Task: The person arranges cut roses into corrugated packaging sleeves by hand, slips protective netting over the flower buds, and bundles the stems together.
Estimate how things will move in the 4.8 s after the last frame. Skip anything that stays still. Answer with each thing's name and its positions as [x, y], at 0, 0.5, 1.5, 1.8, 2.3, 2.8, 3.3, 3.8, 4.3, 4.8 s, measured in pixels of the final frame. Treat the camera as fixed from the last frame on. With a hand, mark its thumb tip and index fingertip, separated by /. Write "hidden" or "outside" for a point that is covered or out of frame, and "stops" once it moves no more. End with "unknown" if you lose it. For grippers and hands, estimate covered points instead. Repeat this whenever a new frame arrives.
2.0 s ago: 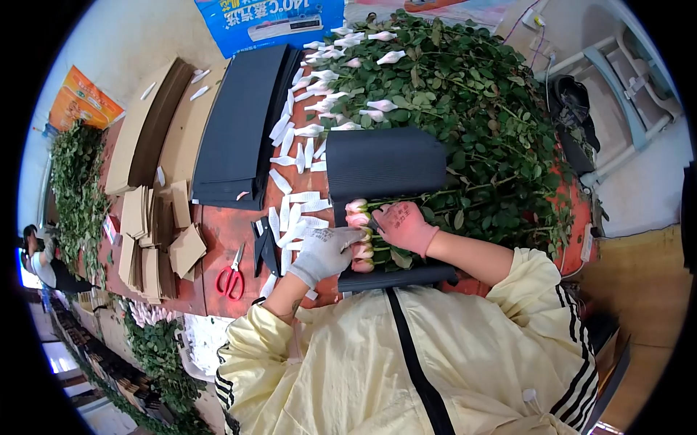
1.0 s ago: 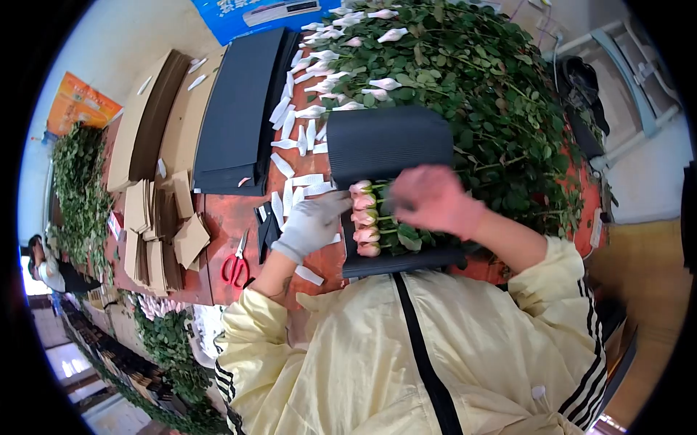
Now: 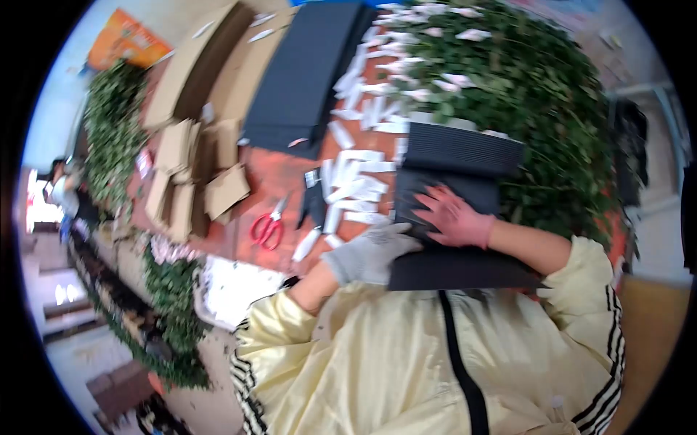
black corrugated wrapping sheet: [449, 212] [452, 193] [458, 190] [459, 220] [451, 189] [449, 182] [453, 198] [441, 213] stops
small brown cardboard piece: [227, 190] [229, 184] [436, 212] [452, 207] [464, 218] [438, 213] [442, 208] [428, 215] stops
left hand: [407, 276]/[419, 247] [238, 205]/[228, 168] [428, 224]/[434, 211] [438, 266]/[442, 242] [426, 262]/[422, 250] [428, 261]/[429, 245] [429, 261]/[426, 244] [414, 257]/[418, 250] stops
right hand: [431, 237]/[417, 211] [429, 245]/[418, 219] [442, 224]/[425, 184] [465, 201]/[464, 174] [472, 200]/[467, 202] [450, 206]/[460, 199] [513, 68]/[510, 60] [498, 14]/[505, 9] [470, 37]/[467, 24] [470, 34]/[466, 23]

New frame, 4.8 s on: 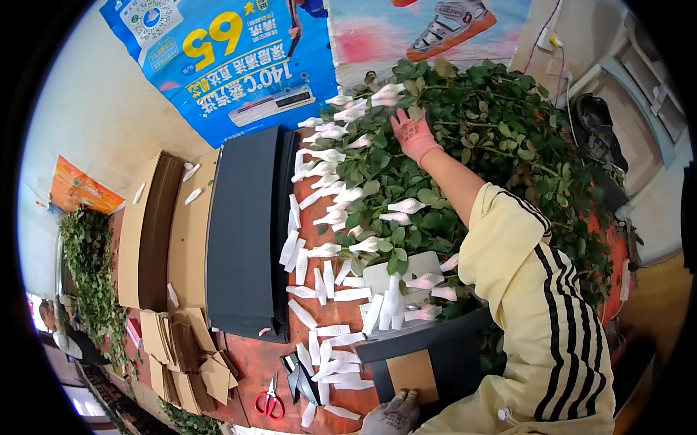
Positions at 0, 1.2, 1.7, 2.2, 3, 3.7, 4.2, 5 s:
bunch of netted pink roses: hidden hidden hidden hidden hidden hidden [425, 253] [475, 175]
leafy rose with white netted bud: hidden [390, 190] [356, 109] [359, 213] [361, 228] [402, 259] hidden hidden
left hand: [410, 412]/[414, 403] [406, 431]/[419, 406] [356, 284]/[354, 267] [365, 225]/[357, 218] [359, 249]/[362, 247] [420, 275]/[410, 250] [379, 259]/[391, 233] [401, 259]/[390, 249]
right hand: [402, 131]/[394, 116] [429, 236]/[414, 209] [474, 148]/[464, 125] [453, 231]/[431, 214] [458, 237]/[440, 213] [477, 247]/[458, 232] [480, 219]/[471, 198] [481, 193]/[479, 161]

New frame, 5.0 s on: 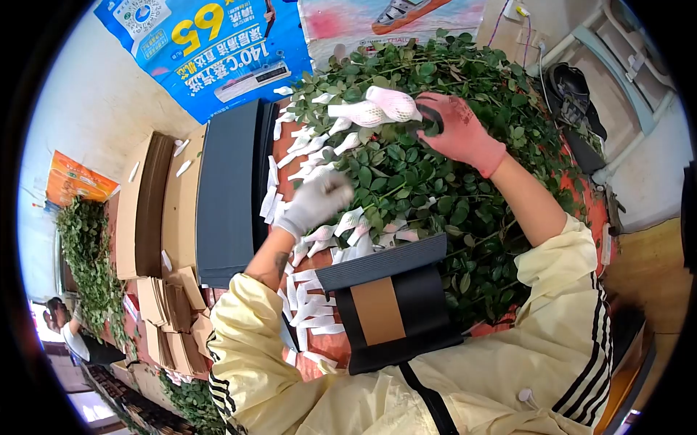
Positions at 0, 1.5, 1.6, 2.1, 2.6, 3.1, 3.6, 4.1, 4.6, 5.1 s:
black corrugated wrapping sheet: [392, 302] [392, 302] [392, 302] [392, 302] [397, 299] [399, 301] [393, 288] stops
bunch of netted pink roses: [408, 114] [556, 72] [555, 83] [380, 181] hidden hidden [408, 322] [405, 305] [409, 316] [394, 321]
left hand: [354, 192]/[348, 187] [366, 222]/[357, 215] [351, 203]/[346, 197] [324, 189]/[340, 176] [378, 341]/[390, 320] [379, 347]/[389, 321] [300, 361]/[306, 350] [275, 377]/[265, 369] [277, 371]/[273, 368] [265, 379]/[257, 377]
right hand: [415, 129]/[411, 103] [542, 81]/[564, 62] [541, 92]/[558, 69] [404, 177]/[382, 147] unknown

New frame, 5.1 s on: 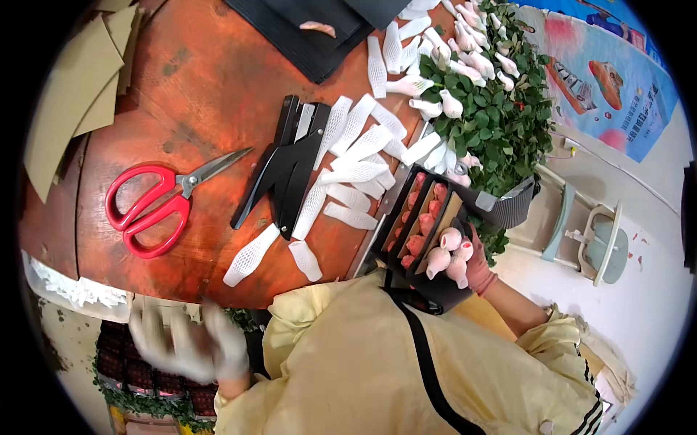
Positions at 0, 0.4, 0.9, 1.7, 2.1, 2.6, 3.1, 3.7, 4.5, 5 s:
bunch of netted pink roses: [453, 256] [451, 257] [453, 262] [452, 262] [453, 261] [454, 255] [458, 250] [469, 269] [472, 264] [475, 270]
left hand: [196, 305]/[171, 296] [421, 219]/[423, 206] [425, 223]/[422, 211] [424, 222]/[423, 214] [420, 228]/[421, 218] [398, 196]/[421, 171] [463, 304]/[484, 277] [448, 314]/[459, 301] [463, 263]/[478, 235] [447, 246]/[441, 230]
right hand: [458, 236]/[447, 217] [455, 251]/[442, 237] [450, 249]/[448, 225] [442, 250]/[443, 224] [449, 244]/[442, 223] [467, 219]/[434, 209] [470, 272]/[486, 240] [471, 272]/[473, 250] [497, 266]/[510, 245] [475, 292]/[478, 259]

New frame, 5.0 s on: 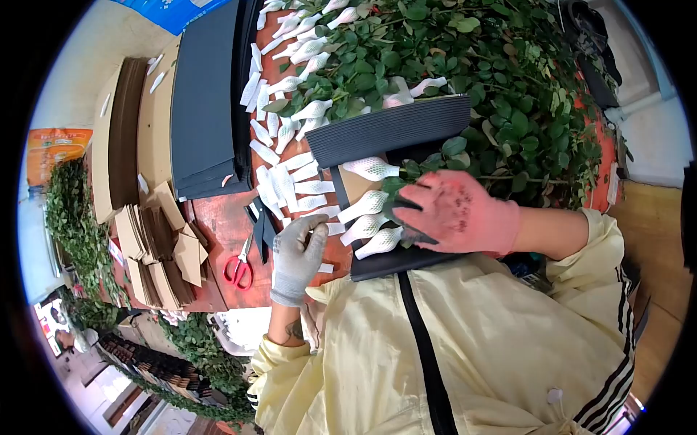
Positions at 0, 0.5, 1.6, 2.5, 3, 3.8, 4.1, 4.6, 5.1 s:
bunch of netted pink roses: [392, 223] [406, 219] [402, 220] [396, 216] [398, 218] [399, 218] [398, 215] [397, 217] [392, 219]
left hand: [321, 226]/[321, 215] [342, 196]/[343, 202] [346, 202]/[339, 199] [370, 227]/[367, 185] [382, 227]/[375, 187] [370, 209]/[378, 186] [359, 200]/[362, 183] [356, 179]/[346, 183] [359, 191]/[346, 195]
right hand: [423, 245]/[399, 207] [429, 228]/[415, 184] [409, 206]/[398, 179] [411, 239]/[404, 221] [416, 220]/[393, 204] [417, 241]/[417, 223] [415, 244]/[414, 223] [417, 241]/[417, 221] [413, 245]/[399, 220]

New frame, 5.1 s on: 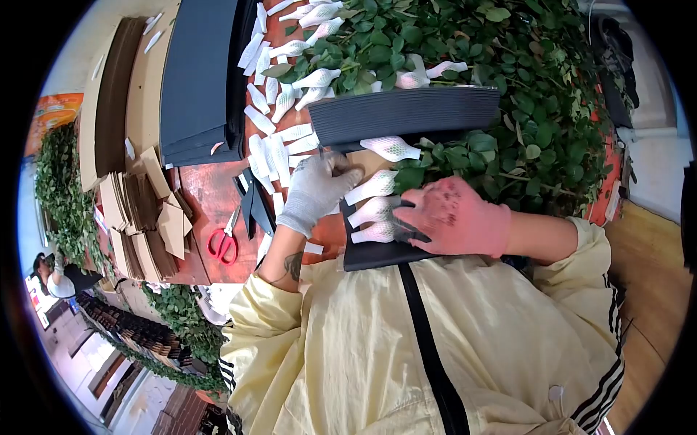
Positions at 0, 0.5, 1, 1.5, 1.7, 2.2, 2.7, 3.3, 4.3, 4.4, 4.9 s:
bunch of netted pink roses: [394, 209] [402, 216] [417, 209] [427, 209] [431, 208] [417, 214] [421, 207] [434, 202] stops
single netted pink rose: [393, 149] [393, 149] [408, 153] [599, 114] hidden [378, 162] [395, 166] [399, 165] stops
left hand: [360, 173]/[345, 175] [345, 180]/[336, 171] [396, 239]/[394, 193] [394, 240]/[403, 194] [399, 237]/[404, 193] [395, 236]/[395, 200] [397, 236]/[398, 178] stops
right hand: [414, 240]/[402, 211] [389, 187]/[394, 167] [439, 161]/[426, 134] [621, 176]/[638, 141] unknown

